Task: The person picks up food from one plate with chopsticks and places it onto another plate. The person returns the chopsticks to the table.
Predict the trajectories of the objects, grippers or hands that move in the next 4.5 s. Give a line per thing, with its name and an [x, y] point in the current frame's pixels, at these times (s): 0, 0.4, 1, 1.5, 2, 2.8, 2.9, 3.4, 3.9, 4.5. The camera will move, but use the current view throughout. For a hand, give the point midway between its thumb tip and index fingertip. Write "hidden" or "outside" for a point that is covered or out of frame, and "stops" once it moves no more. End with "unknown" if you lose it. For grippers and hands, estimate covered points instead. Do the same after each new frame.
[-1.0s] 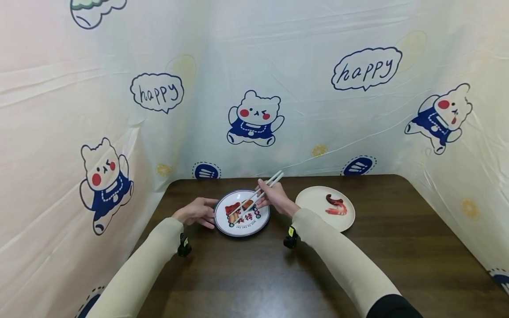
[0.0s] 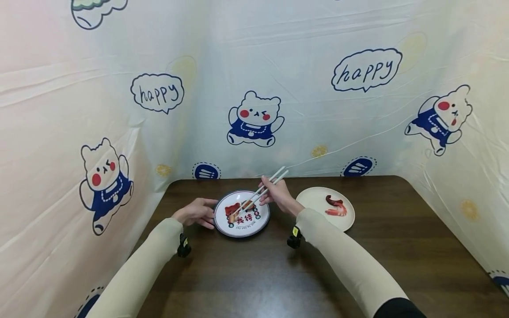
pair of pale chopsticks: [264, 189] [268, 187] [278, 187] [294, 185] [306, 184] [317, 183] [320, 184] [327, 185] [334, 186] [340, 187]
right hand: [253, 182] [258, 180] [271, 179] [287, 176] [299, 175] [311, 175] [313, 176] [321, 178] [327, 179] [334, 179]

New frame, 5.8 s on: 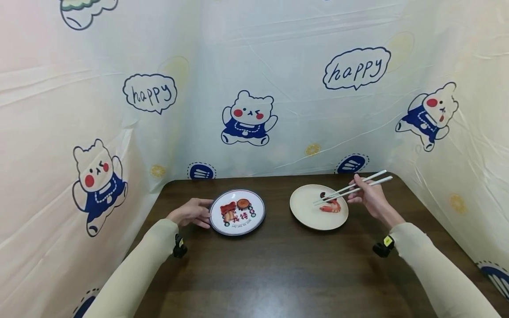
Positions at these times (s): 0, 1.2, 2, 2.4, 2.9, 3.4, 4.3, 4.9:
pair of pale chopsticks: [353, 188] [369, 193] [363, 192] [359, 193] [364, 194] [362, 193] [359, 192] [355, 187]
pink shrimp: [331, 208] [331, 208] [330, 209] [326, 209] [326, 210] [327, 210] [324, 209] [319, 202]
right hand: [346, 181] [360, 187] [352, 186] [349, 186] [354, 187] [353, 186] [351, 185] [348, 179]

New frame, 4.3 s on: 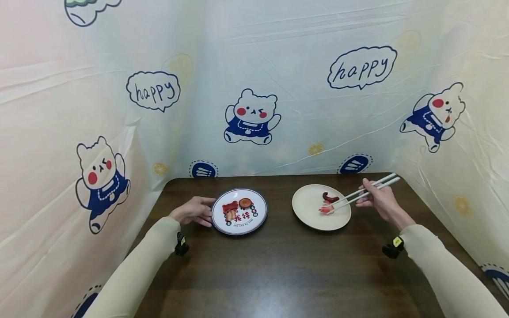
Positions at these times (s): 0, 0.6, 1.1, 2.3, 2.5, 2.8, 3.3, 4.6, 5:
pair of pale chopsticks: [363, 193] [359, 188] [350, 182] [344, 175] [341, 176] [339, 175] [335, 175] [325, 177] [320, 178]
pink shrimp: [328, 209] [322, 203] [316, 197] [311, 191] [308, 191] [306, 191] [303, 192] [295, 193] [290, 194]
right hand: [355, 185] [352, 180] [345, 173] [339, 168] [336, 168] [334, 168] [330, 168] [320, 168] [315, 169]

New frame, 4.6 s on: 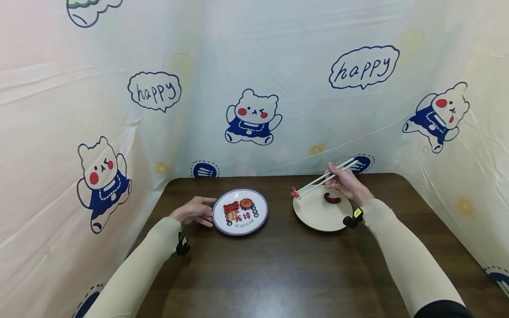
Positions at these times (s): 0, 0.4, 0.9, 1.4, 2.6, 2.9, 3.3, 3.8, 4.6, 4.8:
pair of pale chopsticks: [326, 178] [321, 178] [315, 178] [309, 179] [298, 182] [295, 182] [290, 184] [283, 186] [275, 189] [275, 189]
pink shrimp: [296, 193] [291, 194] [286, 194] [280, 196] [269, 200] [266, 202] [262, 203] [256, 207] [249, 213] [249, 214]
right hand: [321, 169] [316, 169] [310, 168] [305, 170] [293, 172] [289, 173] [284, 174] [277, 176] [268, 180] [266, 180]

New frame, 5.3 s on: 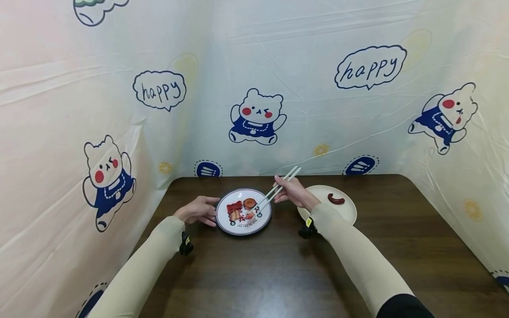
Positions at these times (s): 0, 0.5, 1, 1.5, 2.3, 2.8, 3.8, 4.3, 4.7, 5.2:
pair of pale chopsticks: [276, 190] [273, 190] [272, 191] [271, 191] [269, 192] [269, 193] [274, 190] [281, 186] [287, 186] [293, 187]
right hand: [267, 182] [265, 182] [264, 183] [262, 184] [261, 184] [261, 185] [267, 181] [274, 178] [279, 179] [286, 179]

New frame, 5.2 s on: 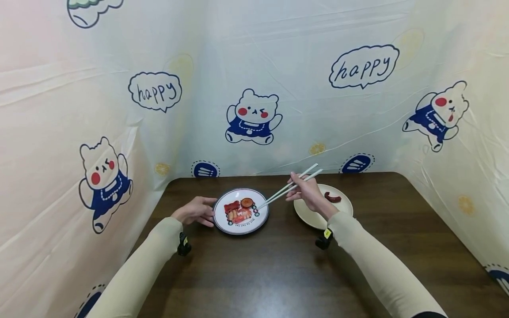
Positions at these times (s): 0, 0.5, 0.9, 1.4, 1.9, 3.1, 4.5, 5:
pair of pale chopsticks: [289, 186] [301, 184] [308, 184] [315, 183] [326, 183] [353, 182] [368, 188] [363, 190]
right hand: [283, 179] [294, 176] [301, 176] [309, 175] [319, 174] [345, 176] [361, 181] [357, 182]

